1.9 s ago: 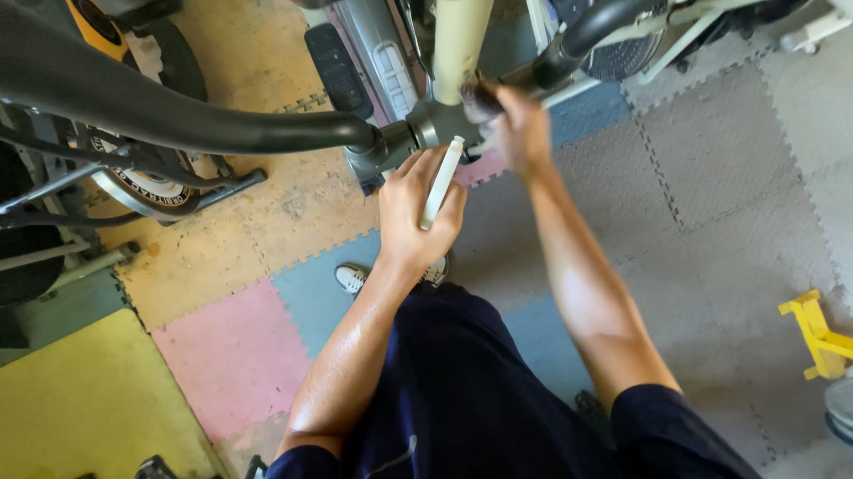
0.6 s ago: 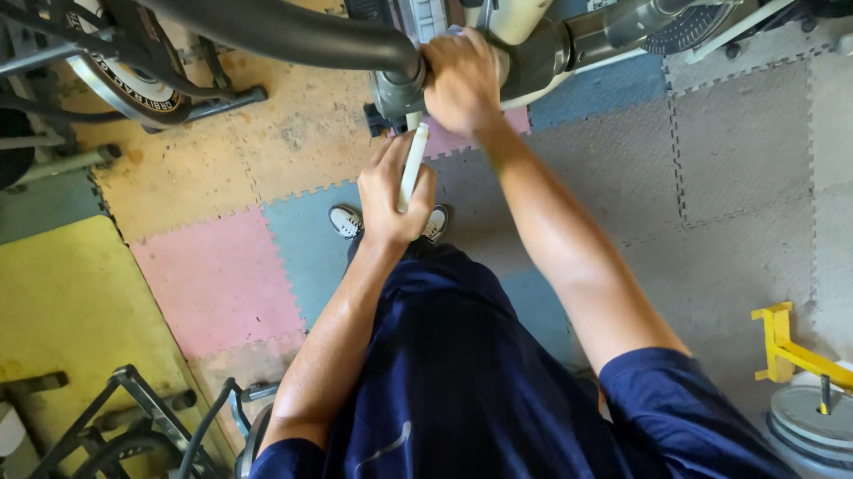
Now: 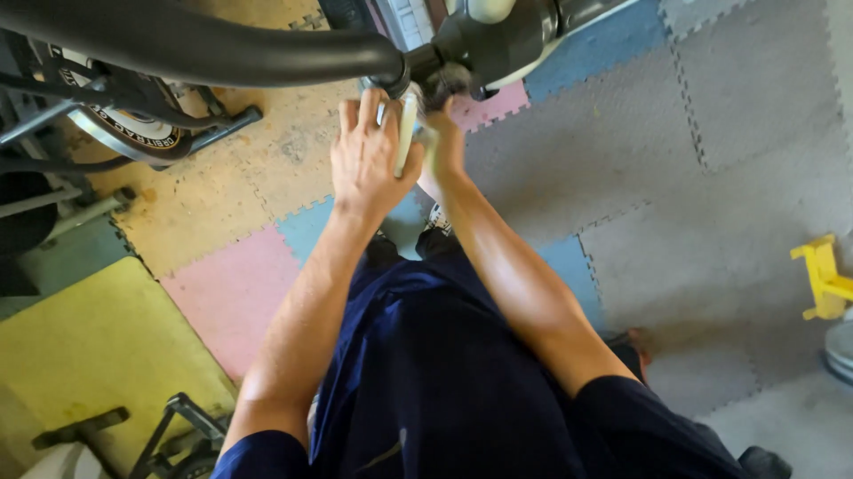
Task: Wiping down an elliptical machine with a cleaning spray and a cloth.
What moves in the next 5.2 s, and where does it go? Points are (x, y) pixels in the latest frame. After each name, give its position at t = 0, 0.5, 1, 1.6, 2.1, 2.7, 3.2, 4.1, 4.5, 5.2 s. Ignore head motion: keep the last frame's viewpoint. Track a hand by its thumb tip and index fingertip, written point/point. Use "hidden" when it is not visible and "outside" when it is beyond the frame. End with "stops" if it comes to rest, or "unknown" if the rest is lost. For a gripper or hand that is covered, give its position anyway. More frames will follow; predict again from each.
green spray bottle with white nozzle: (403, 146) (356, 162) (413, 142) (509, 119) (461, 149) (399, 208) (388, 226) (407, 214) (407, 203) (400, 200)
gray and white cleaning cloth: (448, 88) (432, 106) (486, 41) outside (485, 45) (476, 79) (397, 124) (410, 107) (417, 123) (416, 118)
left hand: (412, 149)/(398, 111) (363, 162)/(357, 125) (428, 140)/(434, 99) (522, 112)/(520, 69) (473, 139)/(462, 102) (410, 202)/(399, 165) (397, 221)/(384, 192) (411, 199)/(402, 187) (411, 193)/(405, 182) (402, 189)/(397, 179)
right hand: (433, 112)/(427, 101) (420, 111)/(425, 95) (468, 51)/(502, 18) (558, 17)/outside (505, 77)/(457, 78) (496, 76)/(475, 52) (409, 137)/(389, 131) (397, 130)/(396, 119) (403, 140)/(401, 129) (403, 139)/(406, 125)

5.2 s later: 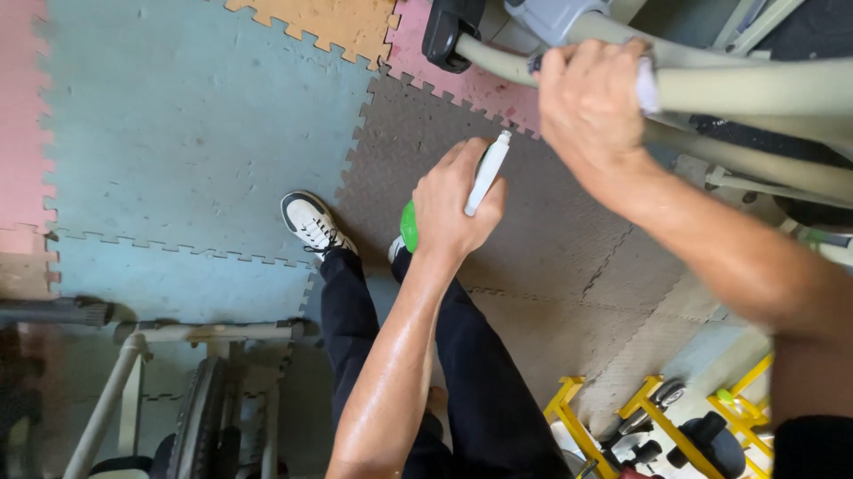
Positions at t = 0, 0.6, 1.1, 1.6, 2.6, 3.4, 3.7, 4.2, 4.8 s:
green spray bottle with white nozzle: (464, 192) (425, 153) (413, 130) (401, 117) (619, 223) (637, 222) (669, 227) (602, 229) (679, 269)
gray and white cleaning cloth: (620, 76) (490, 38) (448, 29) (511, 56) (747, 157) (687, 101) outside outside outside
left hand: (493, 180)/(494, 148) (445, 142)/(443, 118) (431, 117)/(429, 96) (421, 107)/(419, 78) (651, 222)/(661, 179) (668, 217)/(676, 178) (706, 226)/(712, 186) (634, 223)/(640, 184) (718, 271)/(728, 231)
right hand: (547, 81)/(583, 63) (464, 49)/(473, 22) (433, 58)/(425, 31) unknown

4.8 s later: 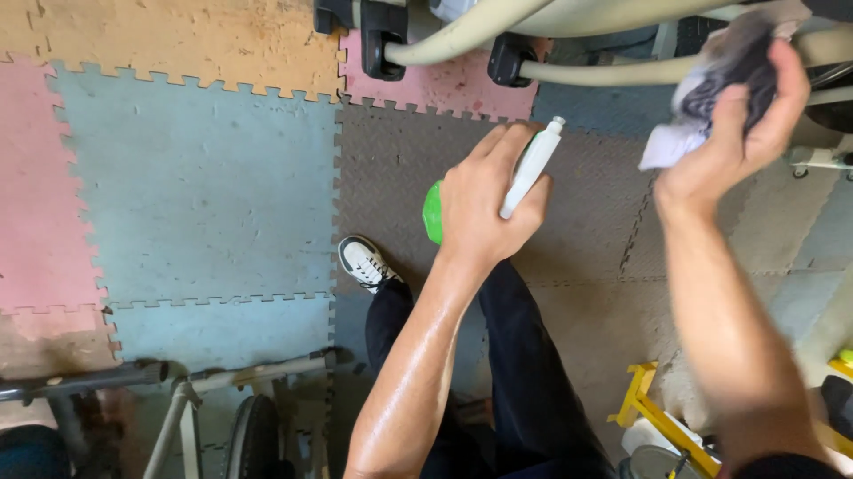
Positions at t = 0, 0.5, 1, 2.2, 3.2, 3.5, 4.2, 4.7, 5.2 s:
green spray bottle with white nozzle: (507, 185) (563, 145) (576, 157) (689, 196) (637, 188) (589, 171) (518, 172) (518, 179) (514, 173)
gray and white cleaning cloth: (722, 82) (557, 46) (700, 37) (834, 87) (749, 53) (646, 65) (549, 61) (583, 71) (514, 75)
left hand: (539, 177)/(537, 137) (590, 131)/(586, 90) (596, 147)/(590, 117) (721, 192)/(727, 151) (659, 176)/(649, 146) (606, 156)/(590, 139) (535, 153)/(521, 141) (534, 161)/(520, 149) (529, 156)/(516, 144)
right hand: (732, 91)/(770, 49) (594, 18)/outside (744, 19)/(719, 27) (800, 108)/(801, 90) (742, 84)/(722, 43) (607, 80)/(618, 69) (531, 78)/(530, 59) (569, 91)/(547, 71) (515, 98)/(496, 87)

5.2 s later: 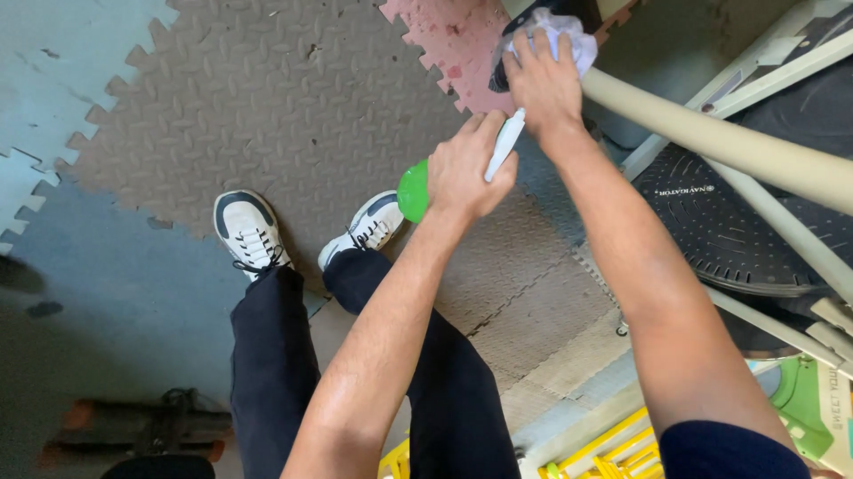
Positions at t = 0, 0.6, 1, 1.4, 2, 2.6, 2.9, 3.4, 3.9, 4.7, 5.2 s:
green spray bottle with white nozzle: (473, 164) (462, 177) (539, 388) hidden hidden hidden hidden hidden hidden hidden hidden
gray and white cleaning cloth: (546, 43) (536, 65) (594, 230) outside hidden hidden hidden hidden hidden hidden hidden
left hand: (511, 153)/(505, 124) (506, 165)/(498, 127) (616, 381)/(630, 296) unknown
right hand: (525, 75)/(516, 40) (530, 64)/(522, 55) (625, 190)/(616, 165) outside unknown

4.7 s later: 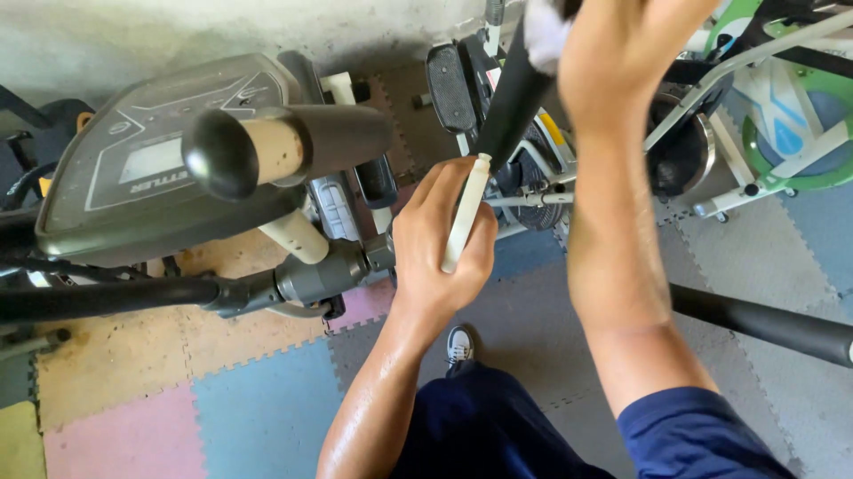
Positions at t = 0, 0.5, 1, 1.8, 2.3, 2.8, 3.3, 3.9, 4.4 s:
green spray bottle with white nozzle: (461, 224) (478, 227) (493, 230) (473, 270) (493, 267) (563, 222) (637, 182) (641, 107) (678, 45)
gray and white cleaning cloth: (549, 32) (525, 120) (516, 122) (502, 123) (530, 205) (631, 215) (708, 162) (720, 57) (755, 46)
left hand: (476, 210)/(479, 164) (493, 214)/(493, 172) (509, 214)/(505, 170) (486, 256)/(486, 219) (512, 259)/(517, 226) (578, 218)/(589, 186) (660, 174)/(670, 142) (675, 85)/(692, 63) (723, 44)/(748, 25)
right hand: outside (552, 118)/(546, 70) unknown

